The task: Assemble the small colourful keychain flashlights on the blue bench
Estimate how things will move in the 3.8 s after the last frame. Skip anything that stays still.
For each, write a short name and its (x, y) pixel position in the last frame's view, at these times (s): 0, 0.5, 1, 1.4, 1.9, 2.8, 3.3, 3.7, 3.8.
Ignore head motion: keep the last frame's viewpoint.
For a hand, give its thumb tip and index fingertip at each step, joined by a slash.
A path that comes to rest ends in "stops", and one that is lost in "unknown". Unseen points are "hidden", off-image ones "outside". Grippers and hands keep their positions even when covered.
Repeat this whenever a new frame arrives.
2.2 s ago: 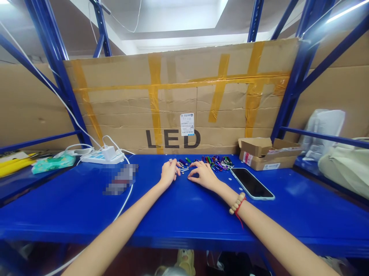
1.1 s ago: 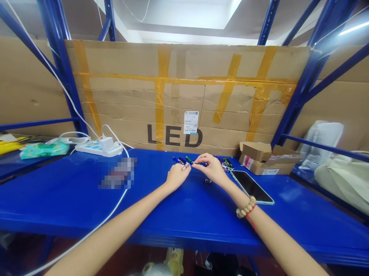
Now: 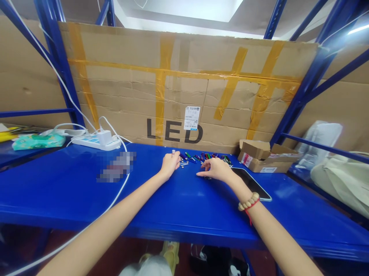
small silver flashlight body: (174, 153) (175, 155) (184, 160) (186, 164) (186, 168) (186, 167) (191, 170) (193, 163) (193, 162)
left hand: (180, 152)/(177, 161) (182, 154)/(179, 164) (188, 161)/(183, 170) (186, 165)/(184, 173) (185, 168)/(184, 174) (185, 167)/(184, 173) (191, 173)/(187, 175) (192, 167)/(194, 169) (191, 165)/(194, 168)
right hand: (197, 174)/(202, 171) (196, 174)/(197, 173) (193, 158)/(192, 155) (193, 159)/(187, 155) (189, 167)/(188, 167) (187, 169)/(193, 172) (191, 170)/(195, 178) (196, 163)/(197, 170) (196, 162)/(197, 170)

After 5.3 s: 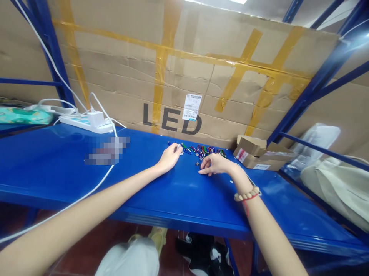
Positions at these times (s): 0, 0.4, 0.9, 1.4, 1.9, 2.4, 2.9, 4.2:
small silver flashlight body: (179, 147) (179, 149) (186, 153) (187, 152) (187, 156) (189, 157) (188, 159) (188, 154)
left hand: (182, 147)/(181, 152) (183, 148)/(183, 152) (190, 153)/(189, 156) (190, 153)/(192, 155) (188, 157)/(192, 158) (189, 158)/(192, 162) (187, 159)/(190, 162) (185, 155)/(191, 156)
right hand: (197, 173)/(202, 170) (197, 166)/(201, 164) (193, 157)/(192, 158) (194, 149)/(194, 146) (190, 156)/(191, 155) (191, 157)/(192, 163) (189, 159)/(190, 166) (188, 152)/(191, 164)

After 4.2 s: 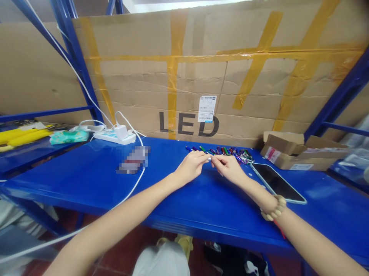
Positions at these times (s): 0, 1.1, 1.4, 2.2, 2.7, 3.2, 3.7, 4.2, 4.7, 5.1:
small silver flashlight body: (210, 159) (206, 155) (207, 159) (212, 163) (210, 163) (198, 146) (200, 150) (204, 151) (203, 154) (206, 157)
left hand: (207, 160)/(213, 161) (206, 156)/(209, 159) (206, 158)/(209, 163) (212, 162)/(217, 163) (212, 163)/(216, 168) (201, 145)/(203, 145) (207, 151)/(202, 149) (209, 154)/(208, 151) (206, 156)/(206, 153) (211, 161)/(211, 157)
right hand: (210, 158)/(214, 169) (209, 156)/(208, 158) (209, 159)/(209, 159) (215, 160)/(216, 163) (211, 160)/(215, 170) (224, 146)/(221, 156) (209, 169)/(208, 164) (205, 169)/(205, 168) (212, 158)/(212, 158) (210, 155)/(208, 156)

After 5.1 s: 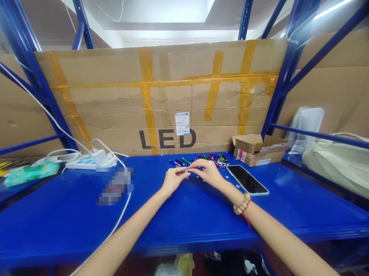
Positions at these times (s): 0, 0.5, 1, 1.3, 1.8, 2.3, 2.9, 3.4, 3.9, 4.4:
small silver flashlight body: (186, 171) (186, 169) (182, 168) (184, 172) (185, 172) (175, 164) (182, 167) (178, 165) (182, 170) (184, 170)
left hand: (191, 174)/(191, 170) (188, 172)/(189, 169) (188, 170)/(187, 168) (189, 174)/(188, 170) (190, 176)/(189, 170) (180, 165)/(179, 162) (187, 167)/(186, 165) (180, 168)/(183, 164) (186, 172)/(188, 166) (188, 172)/(190, 167)
right hand: (189, 168)/(188, 170) (192, 169)/(190, 168) (197, 178)/(196, 178) (194, 176)/(194, 177) (188, 172)/(185, 173) (197, 165)/(196, 163) (191, 174)/(187, 171) (191, 172)/(189, 171) (189, 167)/(186, 164) (188, 168)/(184, 163)

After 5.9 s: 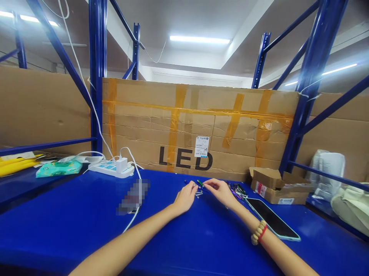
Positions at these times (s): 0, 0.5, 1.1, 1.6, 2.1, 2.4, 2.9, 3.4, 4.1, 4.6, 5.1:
small silver flashlight body: (196, 186) (196, 185) (198, 188) (199, 191) (202, 193) (201, 193) (202, 189) (195, 187) (196, 187) (196, 190) (199, 196)
small metal flashlight end cap: hidden hidden hidden hidden hidden hidden hidden hidden (224, 205) (213, 199) (207, 196)
left hand: (197, 185)/(198, 191) (197, 186)/(198, 190) (199, 190)/(200, 192) (200, 194)/(201, 196) (200, 196)/(202, 198) (200, 195)/(203, 197) (201, 191)/(203, 194) (197, 190)/(196, 190) (197, 188)/(197, 189) (198, 193)/(197, 193) (201, 199)/(198, 194)
right hand: (204, 184)/(202, 185) (201, 183)/(200, 184) (201, 186)/(199, 186) (201, 190)/(202, 191) (203, 193)/(203, 199) (202, 192)/(206, 203) (203, 187)/(207, 199) (210, 202)/(219, 210) (222, 209)/(224, 207) (215, 200)/(213, 198) (205, 196)/(207, 195)

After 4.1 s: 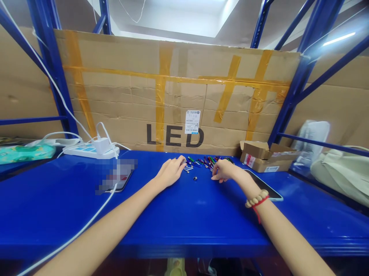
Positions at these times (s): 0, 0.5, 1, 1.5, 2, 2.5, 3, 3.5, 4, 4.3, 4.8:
small silver flashlight body: (184, 162) (185, 165) (188, 171) (189, 173) (186, 171) (182, 165) (183, 169) (185, 175) (186, 178) (186, 176) (189, 170)
small metal flashlight end cap: (213, 177) (202, 172) (197, 170) (194, 166) (193, 166) (194, 159) (186, 166) (189, 174) (190, 178) (190, 176) (192, 169)
left hand: (186, 163)/(185, 164) (187, 168)/(186, 168) (189, 172)/(187, 169) (191, 176)/(187, 175) (187, 173)/(180, 178) (185, 163)/(182, 170) (183, 169)/(182, 175) (186, 173)/(183, 183) (186, 177)/(185, 182) (186, 175)/(182, 181) (191, 172)/(190, 175)
right hand: (211, 181)/(213, 178) (204, 173)/(202, 172) (195, 170)/(196, 169) (194, 166)/(192, 164) (193, 166)/(193, 164) (195, 160)/(191, 158) (186, 167)/(184, 166) (188, 174)/(190, 175) (188, 178)/(191, 186) (187, 176)/(194, 187) (191, 168)/(195, 178)

